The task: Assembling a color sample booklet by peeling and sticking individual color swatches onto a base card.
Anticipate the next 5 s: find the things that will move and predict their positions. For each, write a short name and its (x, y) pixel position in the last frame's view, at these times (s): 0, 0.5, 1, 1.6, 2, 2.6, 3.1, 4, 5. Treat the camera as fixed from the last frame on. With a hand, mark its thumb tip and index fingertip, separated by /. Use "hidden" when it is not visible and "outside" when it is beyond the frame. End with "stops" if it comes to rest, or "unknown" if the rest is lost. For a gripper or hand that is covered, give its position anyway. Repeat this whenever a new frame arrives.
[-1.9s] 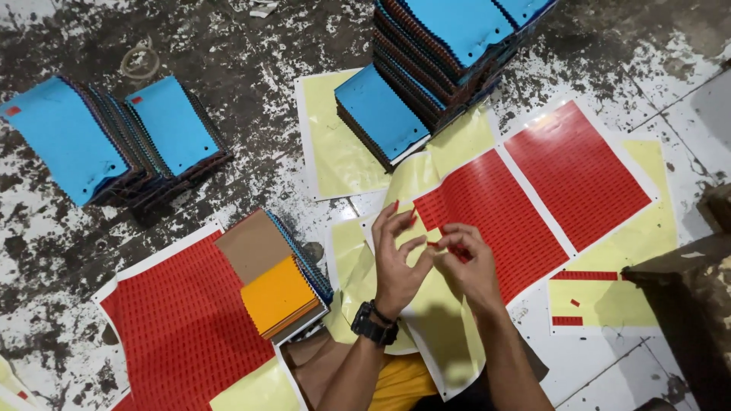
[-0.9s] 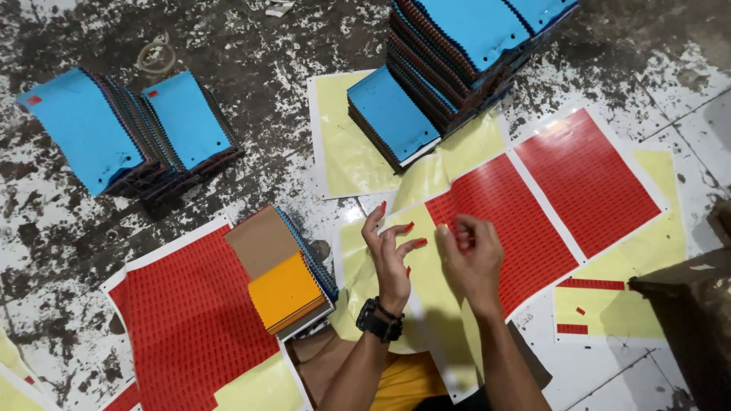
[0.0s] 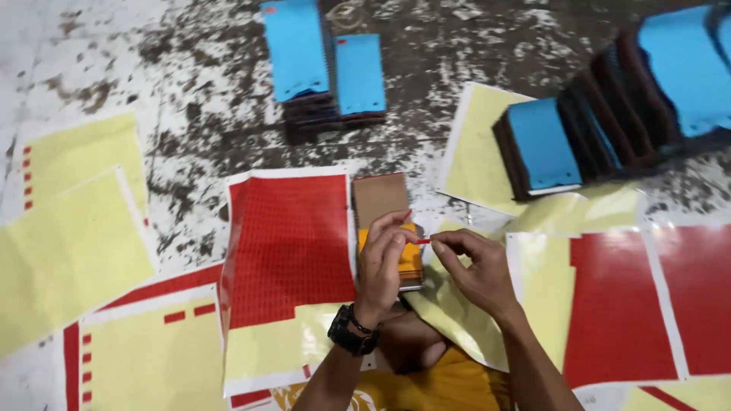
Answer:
small red sticker: (423, 241) (382, 228) (365, 186) (365, 186) (365, 186) hidden hidden hidden hidden
small red sticker: (408, 213) (362, 204) hidden hidden hidden hidden hidden hidden hidden
left hand: (399, 235)/(418, 241) (359, 221)/(378, 229) (339, 204)/(341, 193) (350, 200)/(357, 189) (349, 199)/(356, 184) (349, 206)/(354, 177) (339, 204)/(345, 183) (335, 197)/(341, 176) (345, 196)/(352, 176)
right hand: (435, 244)/(431, 238) (394, 234)/(389, 232) (371, 186)/(370, 185) (365, 196)/(365, 196) (376, 189)/(373, 178) (366, 196)/(365, 190) (370, 190)/(369, 189) (375, 188)/(378, 187) (368, 199)/(365, 196)

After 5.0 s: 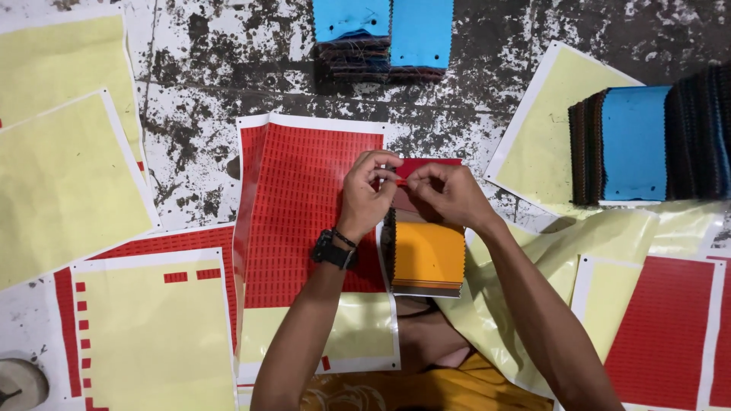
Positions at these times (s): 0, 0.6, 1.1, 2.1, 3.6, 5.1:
small red sticker: (402, 183) (405, 168) (412, 165) hidden hidden hidden
left hand: (387, 182)/(402, 162) (382, 178)/(395, 170) (381, 180)/(397, 161) (383, 177)/(395, 152) (377, 183)/(390, 177) (409, 159)/(418, 146)
right hand: (412, 188)/(409, 182) (415, 175)/(413, 171) (422, 170)/(421, 161) (411, 190)/(408, 185) (414, 173)/(409, 170) (411, 195)/(404, 192)

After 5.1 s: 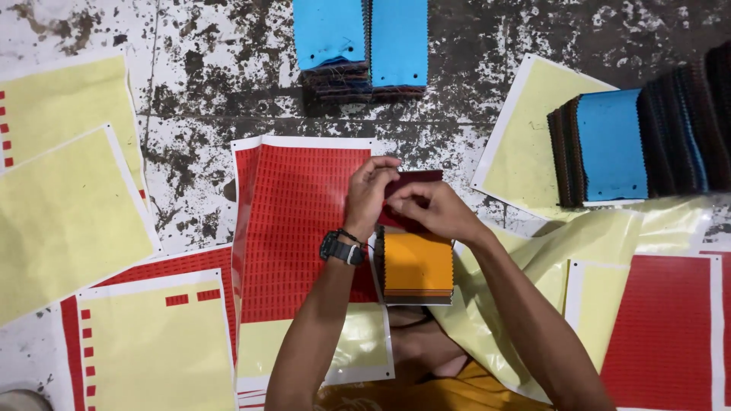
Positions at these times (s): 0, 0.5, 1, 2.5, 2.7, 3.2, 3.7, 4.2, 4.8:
small red sticker: (388, 202) hidden hidden (393, 181) hidden hidden hidden hidden hidden
left hand: (391, 172)/(399, 159) (392, 172)/(399, 162) (367, 168)/(369, 160) (388, 184)/(378, 166) (375, 179)/(369, 162) (382, 181)/(400, 179) (382, 176)/(397, 166) (389, 181)/(402, 184) (413, 190)/(418, 181)
right hand: (394, 206)/(388, 203) (393, 209)/(388, 208) (384, 199)/(379, 194) (415, 184)/(407, 167) (412, 177)/(411, 179) (411, 232)/(406, 204) (420, 202)/(413, 187) (419, 300)/(412, 271) (476, 318)/(478, 292)

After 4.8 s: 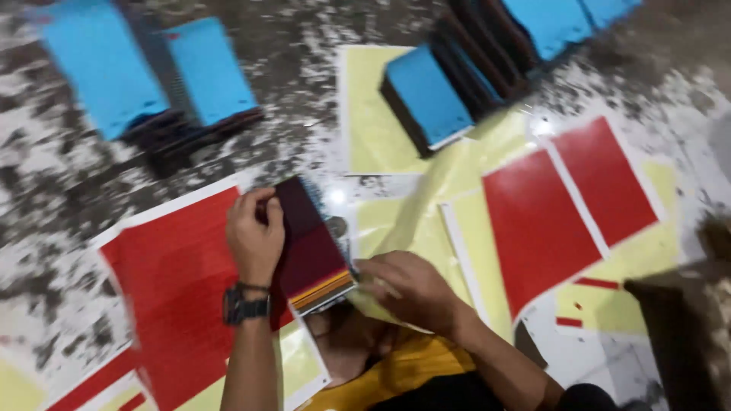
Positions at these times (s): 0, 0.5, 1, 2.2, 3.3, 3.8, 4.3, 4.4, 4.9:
red sticker sheet with yellow backing: (520, 234) (507, 253) (498, 250) (510, 250) (510, 240) stops
small red sticker: hidden hidden hidden (459, 221) (456, 202) (448, 202) (448, 198) (454, 202) (448, 204)
small red sticker: hidden hidden hidden hidden (455, 196) (443, 195) (445, 193) (451, 196) (434, 198)
left hand: (270, 203)/(272, 193) (454, 249)/(425, 210) (467, 251)/(468, 230) (457, 231)/(455, 225) (464, 236)/(452, 200) (454, 227)/(440, 198) (459, 230)/(443, 198) (461, 230)/(447, 198) (451, 227)/(431, 203)
right hand: (367, 286)/(355, 264) (485, 267)/(492, 244) (469, 229)/(479, 223) (465, 226)/(477, 220) (466, 226)/(473, 224) (468, 216)/(467, 207) (462, 227)/(460, 223) (463, 227)/(460, 222) (467, 217)/(480, 207)

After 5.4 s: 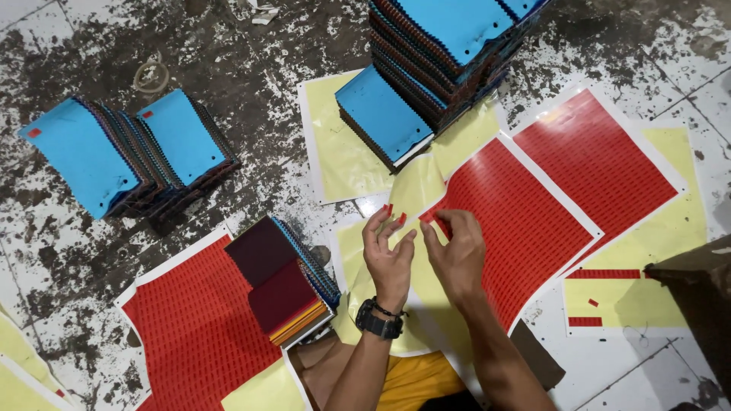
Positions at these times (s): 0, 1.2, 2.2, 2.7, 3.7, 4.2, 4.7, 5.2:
small red sticker: hidden hidden (242, 293) (237, 246) (244, 240) hidden hidden hidden
small red sticker: hidden (397, 232) hidden hidden hidden hidden (230, 250) (242, 241)
small red sticker: (402, 218) (384, 216) hidden hidden hidden hidden hidden hidden
small red sticker: (389, 209) (360, 209) (217, 277) hidden hidden hidden hidden hidden
left hand: (413, 235)/(388, 213) (384, 230)/(363, 213) (217, 295)/(242, 292) (230, 277)/(226, 267) (228, 266)/(222, 247) (227, 270)/(217, 250) (227, 268)/(217, 241) (230, 266)/(233, 249)
right hand: (425, 226)/(436, 217) (424, 222)/(430, 219) (262, 289)/(258, 289) (247, 243)/(243, 246) (257, 234)/(249, 227) (244, 238)/(258, 237) (241, 251)/(241, 250) (248, 240)/(251, 240)

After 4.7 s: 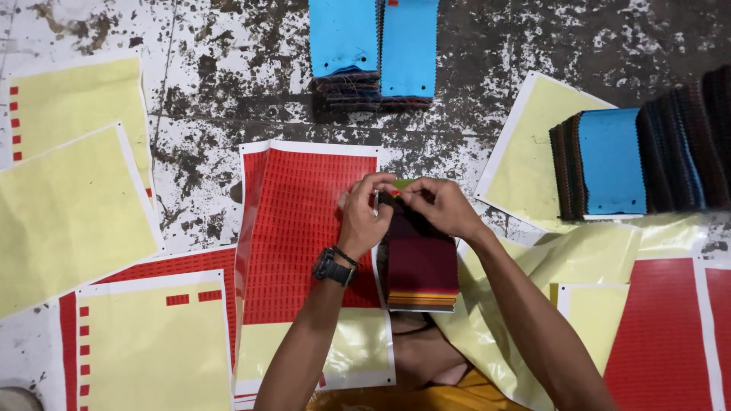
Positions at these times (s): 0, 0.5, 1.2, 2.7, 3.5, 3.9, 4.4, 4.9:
small red sticker: hidden hidden hidden hidden (381, 191) (395, 197) (398, 187) hidden
left hand: (382, 207)/(393, 178) (374, 203)/(389, 191) (367, 199)/(373, 171) (374, 196)/(393, 190) (370, 193)/(374, 169) (385, 193)/(393, 175) (371, 197)/(392, 184) (380, 198)/(395, 190)
right hand: (404, 201)/(402, 199) (405, 192)/(404, 192) (411, 187)/(419, 196) (404, 194)/(403, 193) (413, 218)/(413, 213) (408, 204)/(404, 200) (409, 193)/(404, 193) (408, 194)/(407, 176)

